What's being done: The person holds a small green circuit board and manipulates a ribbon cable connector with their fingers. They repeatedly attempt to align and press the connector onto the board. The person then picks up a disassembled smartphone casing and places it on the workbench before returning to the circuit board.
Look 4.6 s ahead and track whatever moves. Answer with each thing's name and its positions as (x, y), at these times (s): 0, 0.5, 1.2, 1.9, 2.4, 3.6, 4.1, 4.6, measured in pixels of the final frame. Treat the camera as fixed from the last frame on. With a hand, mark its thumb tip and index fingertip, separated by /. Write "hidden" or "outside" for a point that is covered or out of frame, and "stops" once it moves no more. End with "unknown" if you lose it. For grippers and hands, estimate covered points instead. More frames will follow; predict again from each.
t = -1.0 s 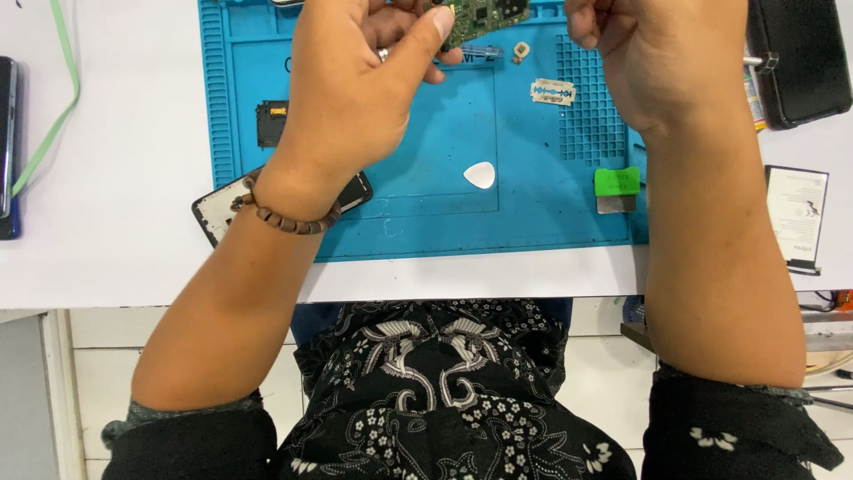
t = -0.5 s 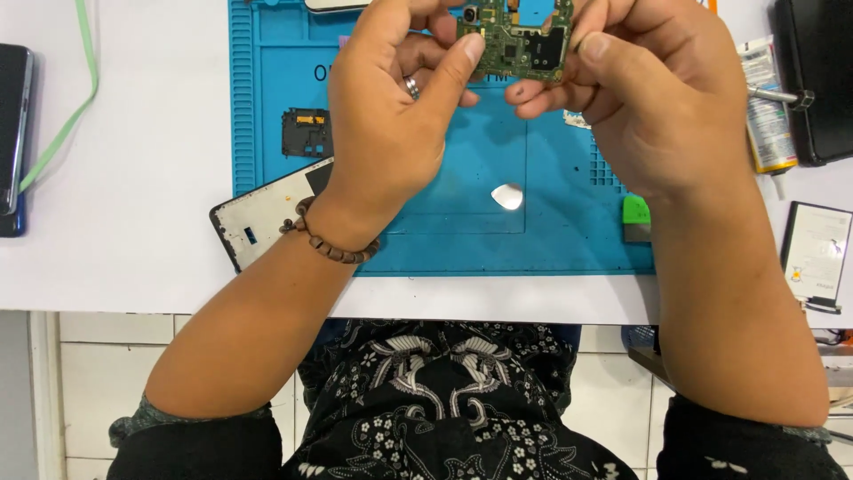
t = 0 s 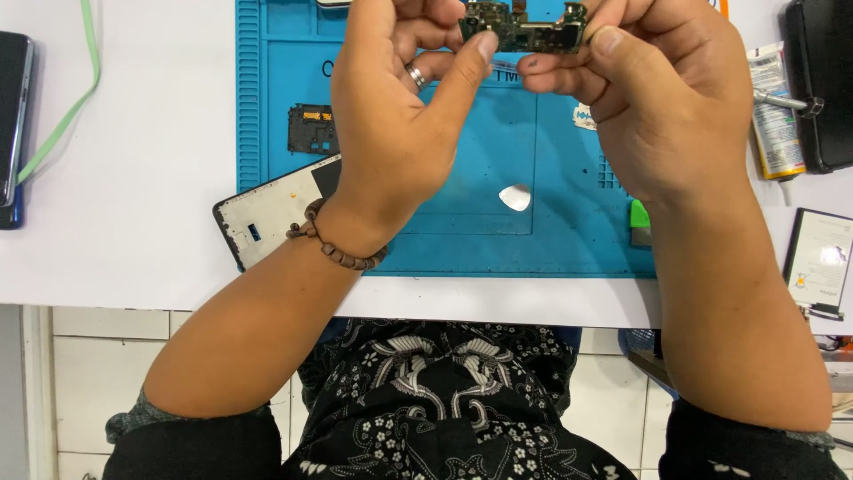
small green circuit board: (522, 29) (517, 21) (489, 37) (501, 61) (497, 58) (501, 71) stops
left hand: (487, 38)/outside (534, 73)/outside (451, 20)/(492, 7) (534, 81)/(539, 67) (529, 74)/(536, 70) (536, 85)/(535, 105) stops
right hand: (597, 33)/(590, 44) (575, 51)/(572, 54) (613, 30)/(595, 29) (558, 52)/(555, 53) (549, 58)/(550, 52) (564, 60)/(570, 61) (556, 68)/(556, 69) (551, 69)/(558, 76)

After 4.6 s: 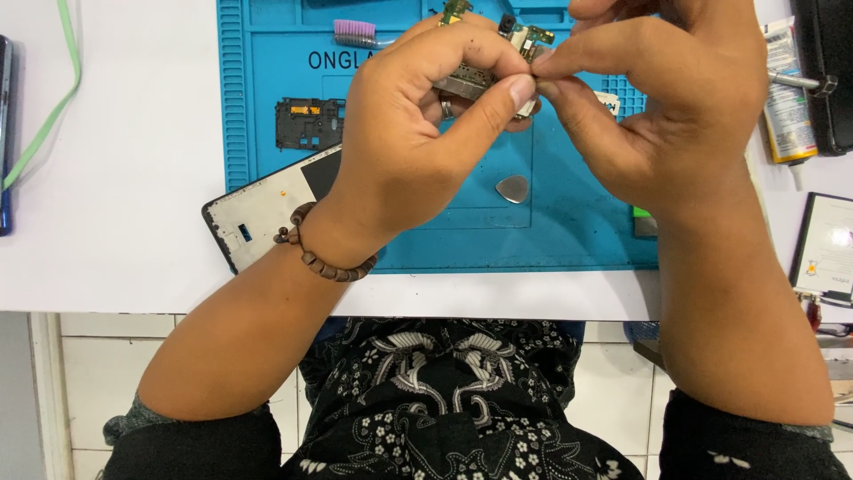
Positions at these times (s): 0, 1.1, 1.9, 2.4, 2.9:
small green circuit board: (490, 64) (493, 70) (487, 80) (484, 86) (478, 90)
tiny black ribbon cable connector: hidden (548, 50) (534, 50) (525, 54) hidden
left hand: (524, 79)/(523, 95) (521, 84)/(516, 26) (519, 80)/(527, 46) (512, 71)/(527, 57) (506, 66)/(526, 71)
right hand: (543, 53)/(549, 61) (573, 44)/(569, 45) (557, 30)/(560, 44) (549, 35)/(547, 50) (549, 33)/(544, 61)

